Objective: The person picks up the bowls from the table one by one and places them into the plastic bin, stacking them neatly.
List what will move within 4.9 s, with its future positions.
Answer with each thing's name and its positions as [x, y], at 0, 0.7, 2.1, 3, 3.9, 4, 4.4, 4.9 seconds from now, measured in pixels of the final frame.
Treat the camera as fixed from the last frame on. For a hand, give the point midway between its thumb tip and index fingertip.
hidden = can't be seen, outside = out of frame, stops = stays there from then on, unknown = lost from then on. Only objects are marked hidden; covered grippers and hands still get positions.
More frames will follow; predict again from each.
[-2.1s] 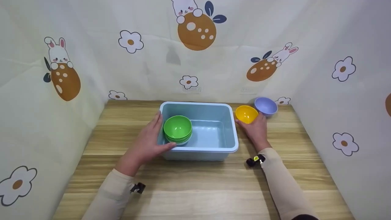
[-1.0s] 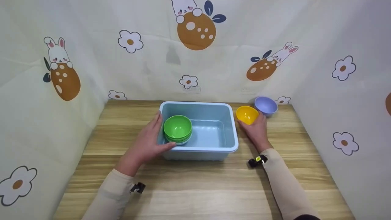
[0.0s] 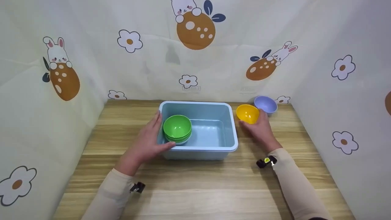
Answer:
yellow plastic bowl: [247, 114] [250, 108] [243, 105] [230, 104] [221, 105] [219, 104] [215, 104] [207, 104]
right hand: [246, 116] [248, 111] [241, 107] [228, 106] [219, 107] [217, 107] [212, 108] [205, 107]

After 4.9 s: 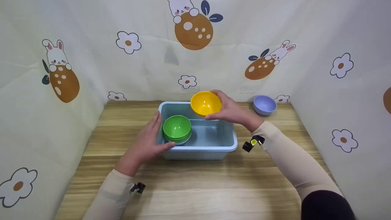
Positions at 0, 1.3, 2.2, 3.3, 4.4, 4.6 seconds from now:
yellow plastic bowl: [206, 104] [188, 105] [182, 113] [176, 122] stops
right hand: [204, 107] [187, 107] [180, 114] [174, 122] [175, 127] [175, 127]

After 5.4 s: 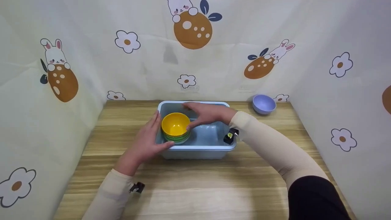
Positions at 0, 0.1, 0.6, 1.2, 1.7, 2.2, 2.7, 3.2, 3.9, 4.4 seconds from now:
right hand: [181, 118] [185, 114] [219, 96] [254, 97] [263, 99] [264, 101] [261, 101] [260, 104] [260, 107] [258, 107]

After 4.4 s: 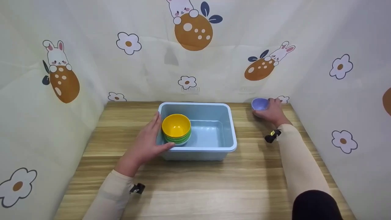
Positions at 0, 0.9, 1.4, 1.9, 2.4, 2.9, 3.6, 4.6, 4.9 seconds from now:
purple plastic bowl: [261, 106] [256, 107] [253, 107] [251, 105] [248, 104] [240, 105] [226, 106] [206, 108] [199, 108]
right hand: [258, 108] [253, 109] [250, 108] [248, 107] [244, 106] [236, 107] [222, 108] [201, 110] [195, 111]

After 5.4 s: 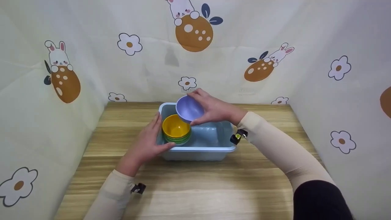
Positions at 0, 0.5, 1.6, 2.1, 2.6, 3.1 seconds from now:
purple plastic bowl: [190, 109] [184, 110] [179, 113] [177, 119] [175, 123] [174, 123]
right hand: [185, 111] [178, 112] [174, 115] [172, 121] [171, 125] [170, 126]

